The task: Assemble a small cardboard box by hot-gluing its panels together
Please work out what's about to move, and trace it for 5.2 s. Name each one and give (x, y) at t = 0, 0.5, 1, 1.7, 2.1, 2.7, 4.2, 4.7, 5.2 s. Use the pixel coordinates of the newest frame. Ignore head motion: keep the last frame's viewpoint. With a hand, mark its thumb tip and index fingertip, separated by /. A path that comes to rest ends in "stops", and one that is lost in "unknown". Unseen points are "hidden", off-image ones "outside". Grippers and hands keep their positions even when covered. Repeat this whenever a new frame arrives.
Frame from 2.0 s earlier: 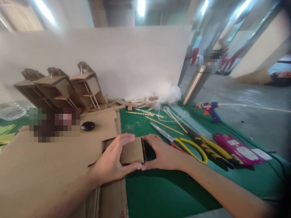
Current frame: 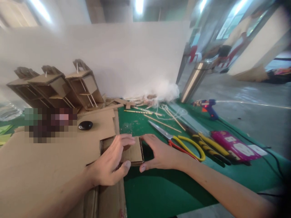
square cardboard panel: (131, 149) (131, 150) (131, 150) (131, 150) (129, 153) hidden (163, 150) (163, 150) (162, 152)
left hand: (128, 161)/(135, 145) (127, 161)/(135, 144) (128, 161)/(136, 150) (130, 166)/(136, 148) (132, 165)/(135, 144) (134, 177)/(139, 149) (138, 171)/(130, 137) stops
right hand: (138, 174)/(136, 144) (137, 174)/(135, 144) (138, 174)/(135, 145) (137, 174)/(135, 146) (138, 174)/(135, 142) (142, 141)/(135, 145) (146, 133)/(152, 142) (144, 135)/(148, 144) (143, 134)/(144, 143)

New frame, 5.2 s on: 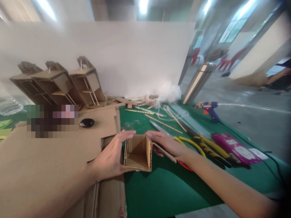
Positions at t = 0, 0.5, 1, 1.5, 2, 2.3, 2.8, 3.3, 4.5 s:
square cardboard panel: (164, 151) (157, 144) (143, 141) (144, 141) (140, 147) (140, 147) (138, 145) stops
left hand: (139, 169)/(135, 135) (137, 165)/(133, 128) (138, 164)/(131, 136) (138, 163)/(130, 134) (137, 164)/(132, 133) (137, 164)/(131, 132) (136, 160)/(131, 132) (136, 154)/(132, 133) (135, 154)/(141, 140)
right hand: (145, 134)/(146, 143) (156, 137)/(151, 130) (146, 150)/(139, 132) (148, 156)/(140, 129) (146, 162)/(137, 134) (145, 163)/(136, 134) (144, 167)/(135, 131) (144, 160)/(139, 129) (142, 163)/(137, 129)

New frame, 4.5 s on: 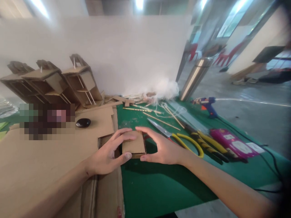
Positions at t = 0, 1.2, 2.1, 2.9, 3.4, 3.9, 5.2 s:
blue hot glue gun: (207, 104) (208, 103) (208, 166) (183, 158) (182, 157) (182, 154) (182, 153)
right hand: (139, 162)/(133, 128) (205, 108)/(209, 109) (192, 164)/(192, 163) (176, 160)/(181, 161) (175, 160)/(180, 160) (175, 158)/(182, 159) (175, 158)/(185, 158)

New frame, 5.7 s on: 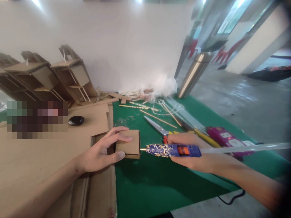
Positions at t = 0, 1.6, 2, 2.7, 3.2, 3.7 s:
blue hot glue gun: (175, 151) (173, 144) (172, 143) (171, 140) stops
right hand: (170, 155)/(179, 156) (169, 150)/(175, 154) (170, 149)/(179, 150) (169, 145)/(180, 146) stops

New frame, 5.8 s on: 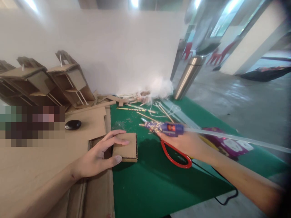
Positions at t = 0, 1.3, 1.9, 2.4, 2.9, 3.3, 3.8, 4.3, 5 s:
blue hot glue gun: (165, 129) (169, 151) (168, 148) (167, 145) (166, 141) (166, 138) (165, 135) (164, 133) (163, 131)
right hand: (159, 134)/(159, 138) (169, 163)/(157, 164) unknown

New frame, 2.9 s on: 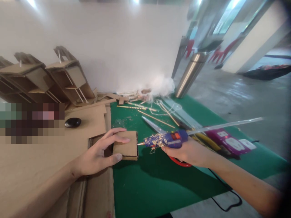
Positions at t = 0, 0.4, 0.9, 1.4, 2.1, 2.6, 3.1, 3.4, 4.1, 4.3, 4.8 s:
blue hot glue gun: (167, 139) (167, 137) (166, 134) (165, 131) (164, 130) (164, 129) (165, 124) (180, 118) (168, 134) stops
right hand: (166, 148)/(159, 151) (165, 146)/(161, 153) (162, 142)/(175, 155) (161, 141)/(178, 151) (161, 139)/(177, 149) (161, 139)/(177, 150) (157, 130)/(169, 140) (166, 122)/(172, 131) (159, 141)/(166, 150) (158, 143)/(166, 150) (157, 143)/(166, 149)

